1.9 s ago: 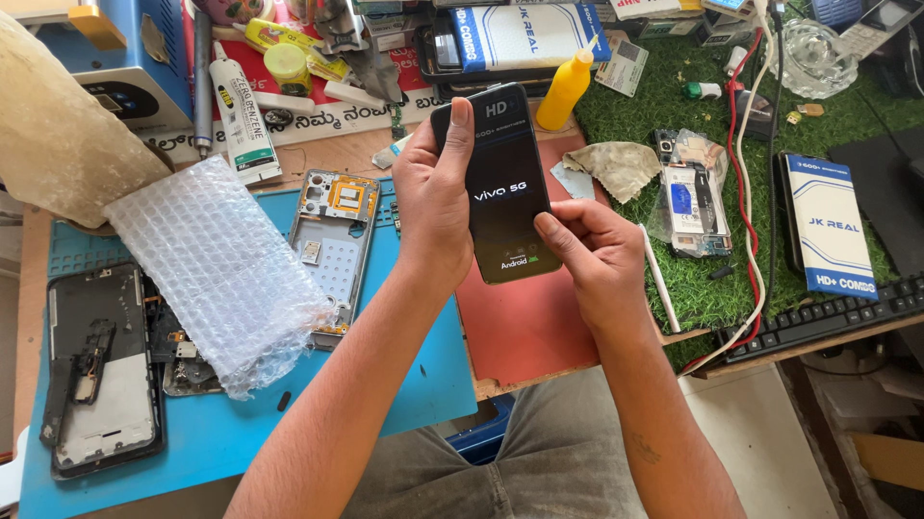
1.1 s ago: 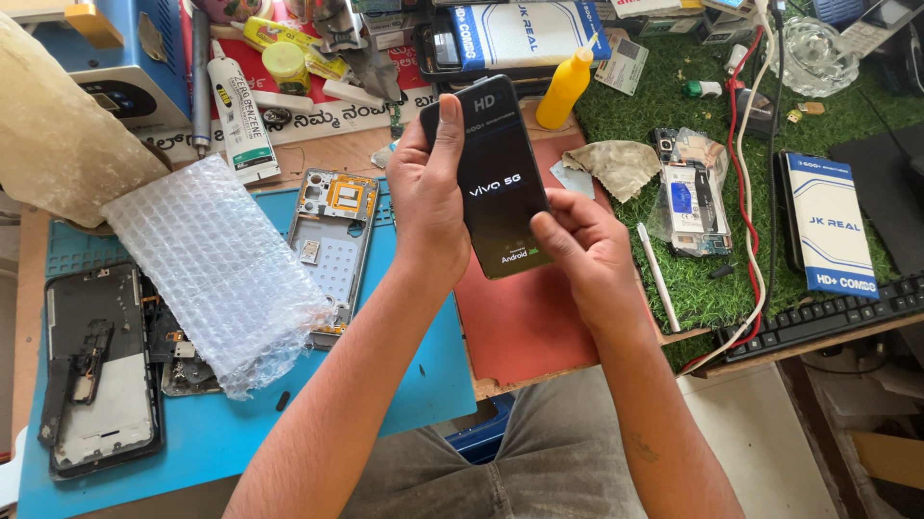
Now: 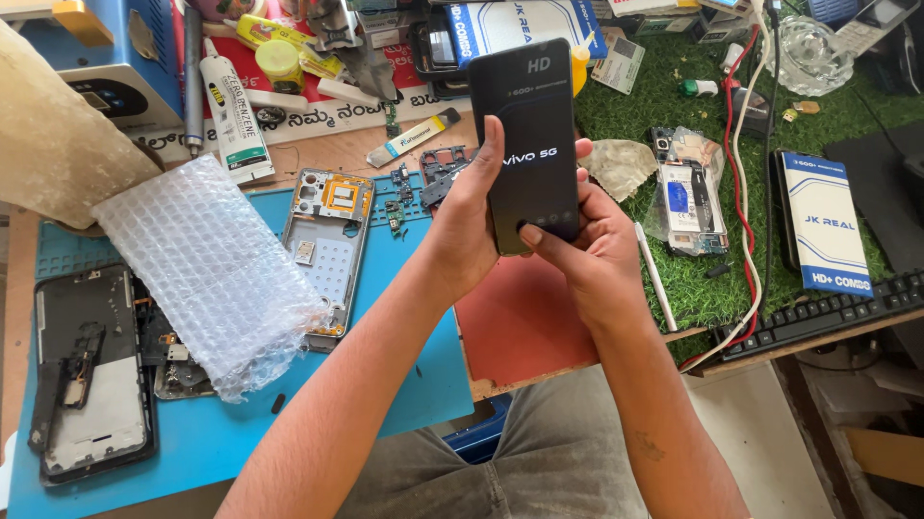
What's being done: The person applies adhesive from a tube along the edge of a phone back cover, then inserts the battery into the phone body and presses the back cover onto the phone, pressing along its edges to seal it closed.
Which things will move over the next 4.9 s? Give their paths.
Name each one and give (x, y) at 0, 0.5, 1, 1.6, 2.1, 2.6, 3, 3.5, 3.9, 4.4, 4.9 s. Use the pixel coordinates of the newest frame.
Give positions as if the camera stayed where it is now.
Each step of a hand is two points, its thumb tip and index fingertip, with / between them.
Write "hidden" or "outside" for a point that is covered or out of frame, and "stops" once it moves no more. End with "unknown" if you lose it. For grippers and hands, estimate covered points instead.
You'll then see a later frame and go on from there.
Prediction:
black Vivo smartphone: (525, 147) (516, 150) (520, 159) (510, 174) (505, 172) (506, 172) (507, 171) (510, 171) (506, 167) (483, 151) (482, 148)
left hand: (484, 121)/(561, 129) (478, 123)/(543, 137) (487, 130)/(544, 149) (473, 140)/(537, 163) (468, 135)/(530, 151) (471, 136)/(529, 151) (471, 135)/(531, 150) (465, 133)/(539, 152) (455, 126)/(537, 147) (430, 109)/(511, 121) (429, 108)/(512, 121)
right hand: (529, 231)/(544, 192) (525, 228)/(558, 198) (463, 252)/(453, 257) outside/(660, 24) (577, 36)/(585, 30) (595, 25)/(599, 24) (598, 20)/(602, 22) (596, 15)/(602, 19) (580, 27)/(597, 64) (501, 167)/(503, 77) (488, 151)/(494, 84)

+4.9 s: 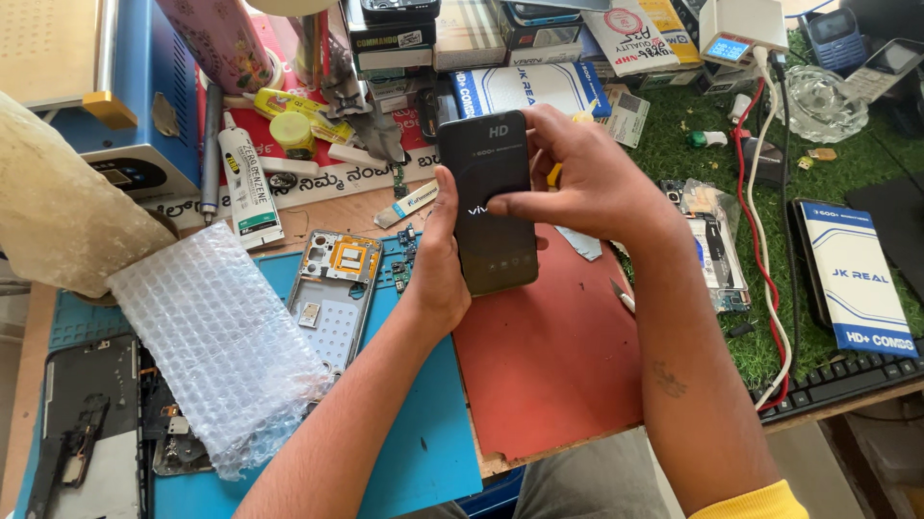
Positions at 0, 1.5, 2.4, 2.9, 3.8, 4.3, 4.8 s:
right hand: (495, 207)/(500, 142) (545, 150)/(550, 141) (565, 140)/(572, 141) (565, 129)/(570, 130) (559, 127)/(566, 130) (549, 116)/(553, 116) (542, 123)/(535, 104)

